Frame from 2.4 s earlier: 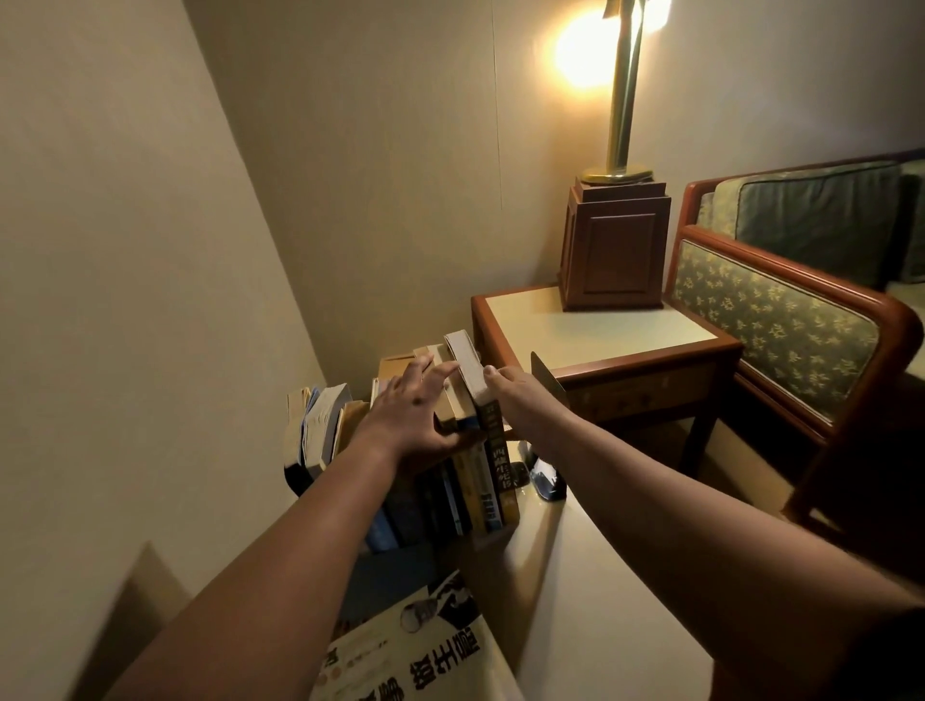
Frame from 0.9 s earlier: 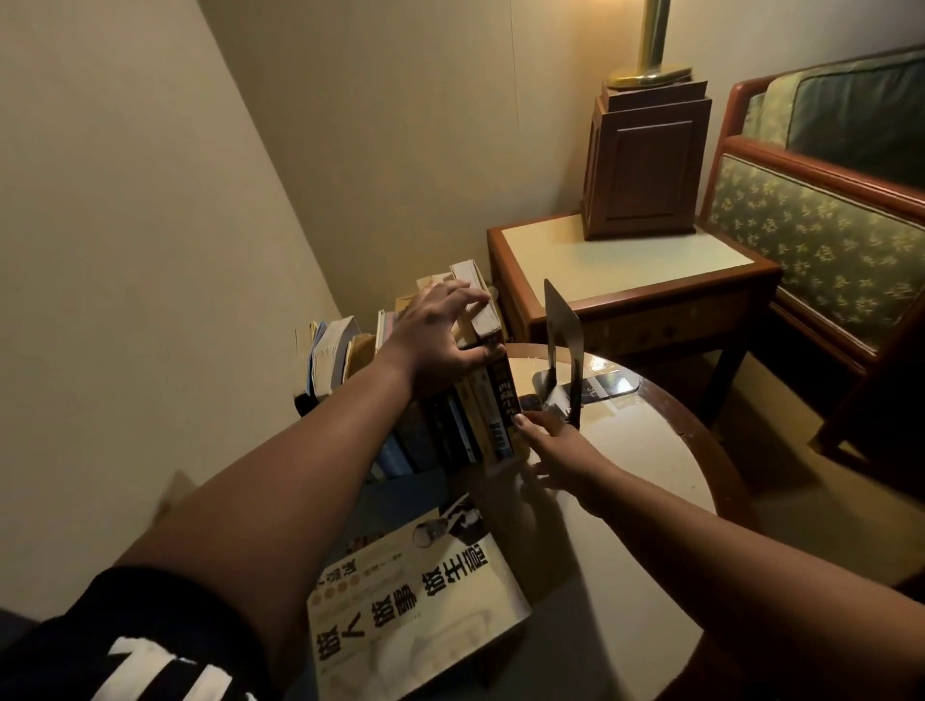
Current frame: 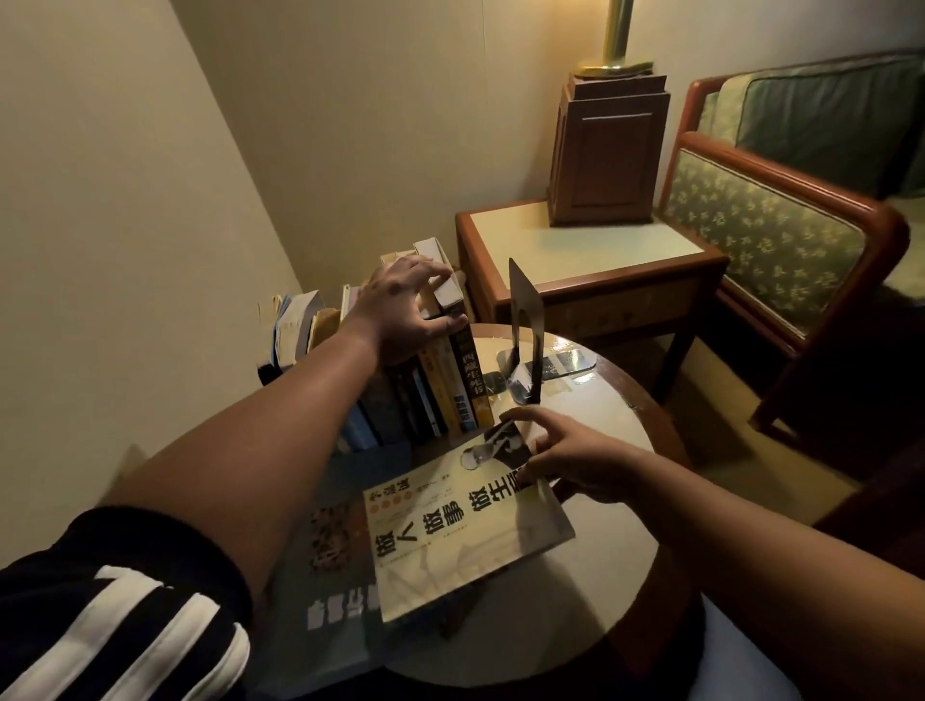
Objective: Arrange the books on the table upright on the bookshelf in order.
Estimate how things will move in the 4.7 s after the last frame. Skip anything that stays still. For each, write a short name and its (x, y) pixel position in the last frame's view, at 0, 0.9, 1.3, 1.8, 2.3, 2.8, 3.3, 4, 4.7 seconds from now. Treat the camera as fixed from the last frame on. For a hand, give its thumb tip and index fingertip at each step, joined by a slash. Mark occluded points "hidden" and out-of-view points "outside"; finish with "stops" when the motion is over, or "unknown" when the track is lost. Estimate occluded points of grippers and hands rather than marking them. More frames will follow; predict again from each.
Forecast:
cream paperback with black Chinese title: (462, 517) (557, 418) (540, 417) (515, 356) (485, 326) (475, 330) stops
thick teal book with orange panel: (325, 571) (325, 571) (325, 571) (325, 571) (325, 571) (325, 571) (325, 571) (348, 550) (536, 555)
right hand: (521, 478)/(501, 422) (540, 354)/(530, 326) (556, 408)/(535, 326) (524, 351)/(516, 272) (487, 303)/(483, 265) (467, 304)/(459, 307) (457, 439)/(466, 402) (386, 540)/(399, 491) (543, 525)/(536, 460)

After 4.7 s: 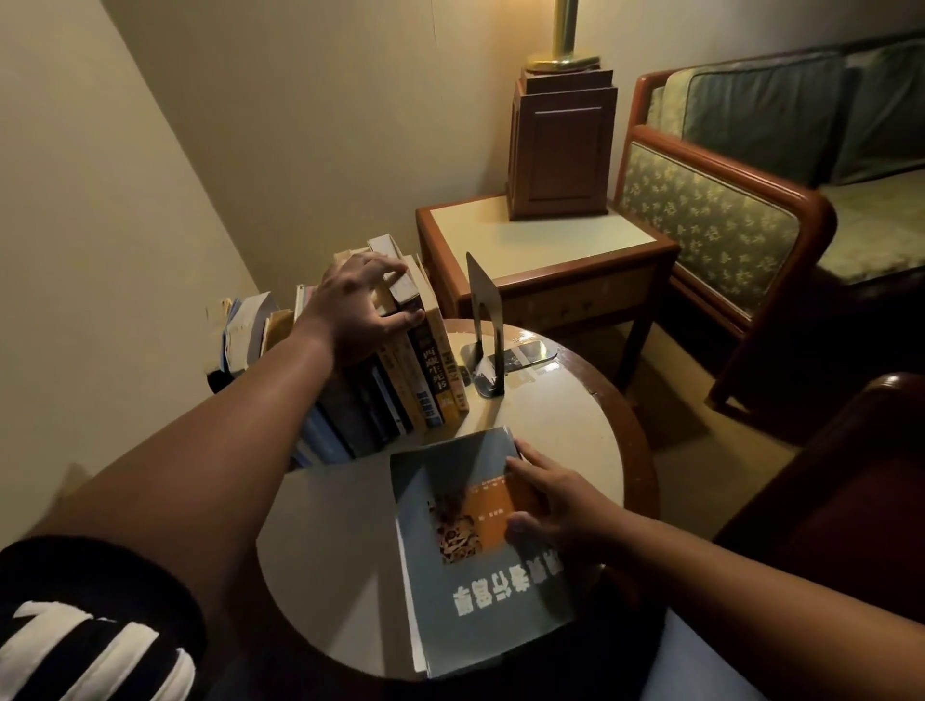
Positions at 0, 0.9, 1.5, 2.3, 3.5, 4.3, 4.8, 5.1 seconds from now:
thick teal book with orange panel: (480, 542) (554, 512) (551, 509) (570, 409) (561, 453) (511, 167) (443, 154) (429, 236)
right hand: (509, 514)/(500, 451) (557, 466)/(556, 403) (553, 420)/(560, 383) (597, 375)/(627, 326) (574, 374)/(555, 333) (544, 60)/outside (469, 142)/(467, 61) (433, 210)/(428, 162)

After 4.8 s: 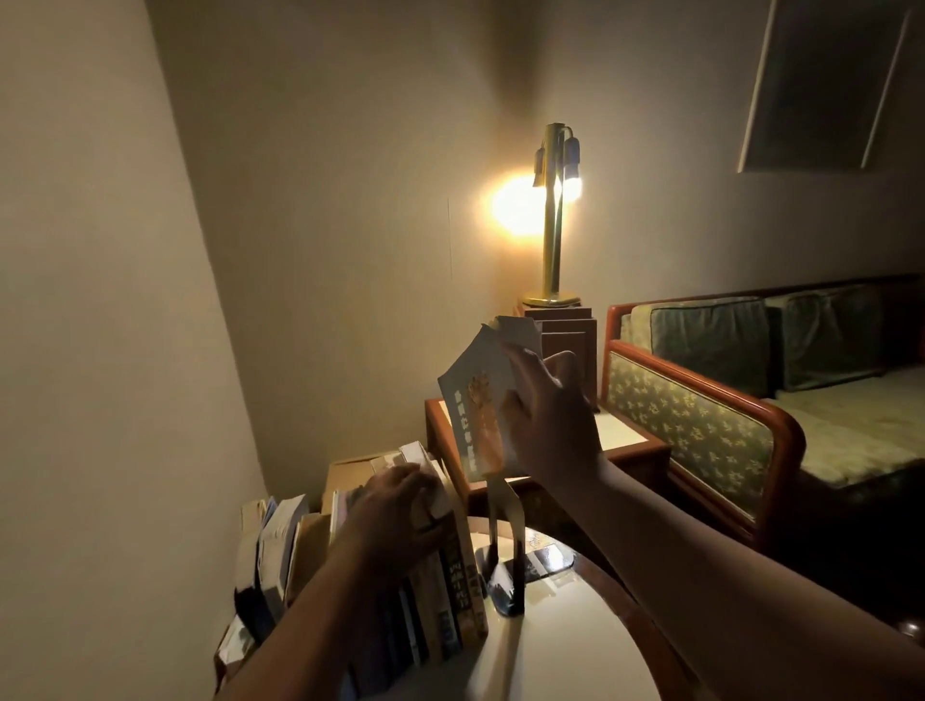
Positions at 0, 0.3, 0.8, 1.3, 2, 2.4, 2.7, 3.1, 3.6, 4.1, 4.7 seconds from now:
thick teal book with orange panel: (488, 405) (468, 461) (487, 530) (479, 535) (471, 524) (469, 519) (469, 520) (468, 518) stops
left hand: (451, 521)/(439, 476) (452, 518)/(438, 473) (440, 523)/(436, 474) (440, 525)/(434, 477) (447, 525)/(430, 477) (444, 672)/(477, 604) (409, 685)/(443, 616) (404, 656)/(441, 620) (403, 681)/(445, 617) (369, 677)/(415, 626) (373, 676)/(408, 616)
right hand: (506, 393)/(507, 344) (471, 438)/(468, 400) (460, 468)/(453, 450) (452, 469)/(458, 454) (476, 562)/(476, 543) (463, 595)/(481, 549) (448, 625)/(473, 561) (460, 610)/(475, 567) (450, 631)/(465, 580) (466, 615)/(475, 583) (454, 604)/(465, 570)

